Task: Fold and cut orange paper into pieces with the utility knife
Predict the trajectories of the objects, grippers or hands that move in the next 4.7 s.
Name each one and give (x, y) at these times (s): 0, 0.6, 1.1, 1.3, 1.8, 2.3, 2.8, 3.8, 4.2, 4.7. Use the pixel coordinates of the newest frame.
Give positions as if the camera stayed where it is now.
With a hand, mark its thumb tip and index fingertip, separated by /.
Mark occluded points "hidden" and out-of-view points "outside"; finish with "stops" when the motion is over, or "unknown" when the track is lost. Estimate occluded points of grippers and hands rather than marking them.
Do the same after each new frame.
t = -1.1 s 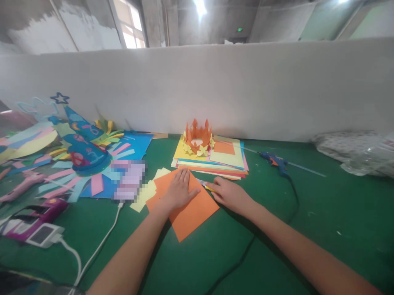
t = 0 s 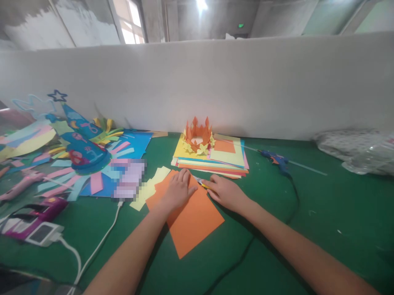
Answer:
yellow utility knife: (205, 186) (204, 182) (230, 169) (233, 170) (241, 175) stops
large orange paper sheet: (192, 219) (192, 219) (192, 219) (192, 219) (192, 219) (191, 229) (195, 233) stops
small orange paper piece: (193, 187) (193, 186) (193, 186) (194, 185) (193, 189) (192, 190) (194, 192) (207, 178) (205, 186) (208, 185)
left hand: (196, 186)/(191, 174) (197, 186)/(190, 181) (197, 186)/(190, 174) (194, 182)/(191, 173) (183, 171)/(186, 173) (197, 187)/(188, 176) (189, 180)/(188, 183) (183, 168)/(179, 165) (192, 170)/(186, 167) (200, 176)/(190, 170)
right hand: (210, 189)/(202, 183) (210, 185)/(203, 179) (232, 173)/(228, 165) (231, 172)/(227, 164) (210, 189)/(204, 182) (201, 208)/(198, 187) (203, 203)/(199, 190) (235, 165)/(218, 165) (211, 184)/(205, 175) (216, 178)/(209, 169)

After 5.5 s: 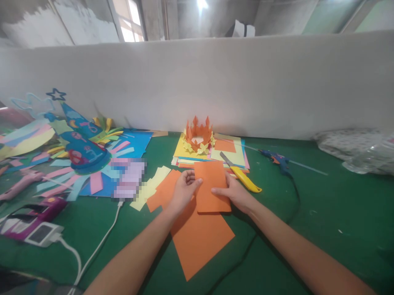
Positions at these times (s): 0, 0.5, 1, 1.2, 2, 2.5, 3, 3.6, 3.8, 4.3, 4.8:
small orange paper piece: (211, 186) (213, 185) (213, 185) (213, 185) (196, 191) (196, 191) (198, 192) (198, 194) stops
left hand: (203, 177)/(197, 175) (204, 179)/(199, 176) (204, 180)/(199, 176) (202, 179)/(196, 173) (187, 184)/(189, 184) (186, 184)/(188, 186) (186, 184)/(188, 185) (186, 184)/(188, 185) (185, 186)/(191, 185) stops
right hand: (212, 188)/(212, 172) (213, 182)/(214, 171) (213, 182)/(215, 171) (213, 182)/(216, 171) (204, 199)/(195, 196) (205, 202)/(195, 199) (205, 207)/(201, 182) (210, 216)/(206, 188) (212, 220)/(207, 194) (210, 207)/(201, 204) (217, 219)/(207, 218)

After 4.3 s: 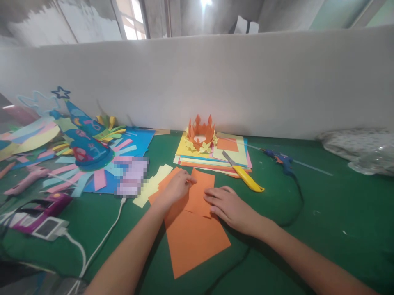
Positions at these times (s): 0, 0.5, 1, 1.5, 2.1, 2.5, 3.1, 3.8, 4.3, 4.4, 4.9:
yellow utility knife: (244, 174) (244, 174) (244, 174) (244, 174) (243, 173) (239, 171) (245, 226) (247, 231) (226, 236) (224, 236) (224, 230)
small orange paper piece: (201, 193) (201, 193) (201, 193) (202, 193) (196, 188) (193, 190) (192, 194) (192, 195) (193, 197) (192, 197) (192, 194)
left hand: (188, 183)/(196, 183) (188, 182)/(195, 183) (188, 183)/(195, 183) (187, 183)/(195, 183) (189, 178)/(191, 177) (178, 179)/(182, 177) (177, 176)/(176, 185) stops
right hand: (211, 205)/(203, 202) (218, 217)/(208, 216) (218, 189)/(212, 187) (219, 224)/(213, 230) (246, 181)/(241, 170) (247, 181)/(239, 167) (258, 230)/(238, 216) (260, 237)/(239, 222) (238, 247)/(220, 226) (237, 248)/(218, 227) (238, 242)/(220, 222)

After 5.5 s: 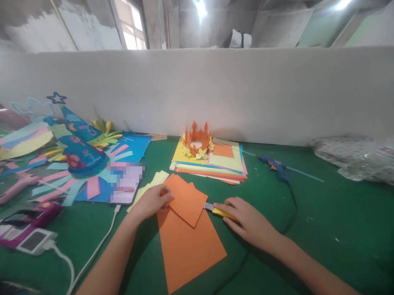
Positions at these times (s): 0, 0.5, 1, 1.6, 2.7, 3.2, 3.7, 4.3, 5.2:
yellow utility knife: (219, 212) (220, 206) (219, 205) (219, 205) (218, 199) (214, 197) (209, 194) (197, 186) (213, 175)
left hand: (173, 195)/(170, 197) (198, 198)/(200, 189) (198, 201)/(201, 192) (197, 202)/(200, 193) (196, 203)/(183, 183) (196, 203)/(183, 184) (196, 203)/(183, 184) (196, 203)/(184, 183) (204, 213)/(193, 186)
right hand: (227, 217)/(213, 206) (228, 212)/(216, 203) (228, 211)/(214, 201) (226, 211)/(215, 202) (224, 203)/(213, 197) (221, 199)/(210, 194) (215, 195)/(205, 191) (202, 189)/(193, 185) (213, 183)/(208, 172)

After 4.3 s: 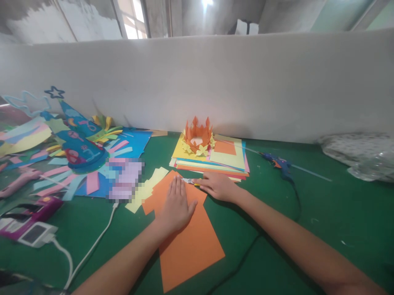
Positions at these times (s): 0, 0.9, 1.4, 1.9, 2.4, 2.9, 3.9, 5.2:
yellow utility knife: (196, 184) (213, 172) (221, 175) stops
large orange paper sheet: (188, 245) (188, 245) (188, 240) (201, 228) (239, 172) (235, 159) stops
left hand: (196, 200)/(184, 180) (203, 211)/(193, 183) (199, 201)/(191, 182) (199, 200)/(188, 181) (198, 198)/(188, 180) (191, 193)/(188, 180) (188, 182)/(180, 159) (195, 190)/(189, 176)
right hand: (202, 186)/(193, 182) (213, 180)/(209, 169) (206, 241)/(200, 200) (218, 212)/(219, 209) (261, 170)/(260, 162) (256, 172)/(255, 167) (193, 198)/(197, 186) (192, 167)/(182, 153)

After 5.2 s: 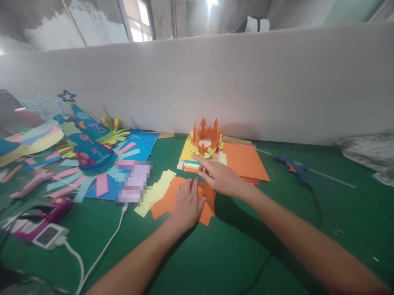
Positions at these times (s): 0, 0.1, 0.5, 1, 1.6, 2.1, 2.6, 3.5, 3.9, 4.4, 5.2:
small orange paper piece: (202, 199) (203, 200) (203, 199) (202, 201) (210, 197) (210, 202) (212, 208) (211, 207) (213, 210) stops
left hand: (204, 195)/(198, 179) (201, 193)/(197, 178) (192, 194)/(197, 179) (198, 193)/(198, 180) (198, 180)/(194, 183) (197, 178)/(202, 184) (206, 189)/(200, 183) (206, 190)/(199, 188) (209, 195)/(200, 193) (209, 197)/(199, 192) (207, 199)/(209, 197)
right hand: (202, 171)/(191, 156) (207, 184)/(196, 171) (205, 205)/(206, 185) (208, 200)/(200, 188) (218, 186)/(221, 174) (220, 197)/(203, 191) (212, 188)/(208, 192) (210, 191)/(207, 192) (209, 192)/(206, 192) (209, 192)/(206, 190) (210, 188)/(212, 193)

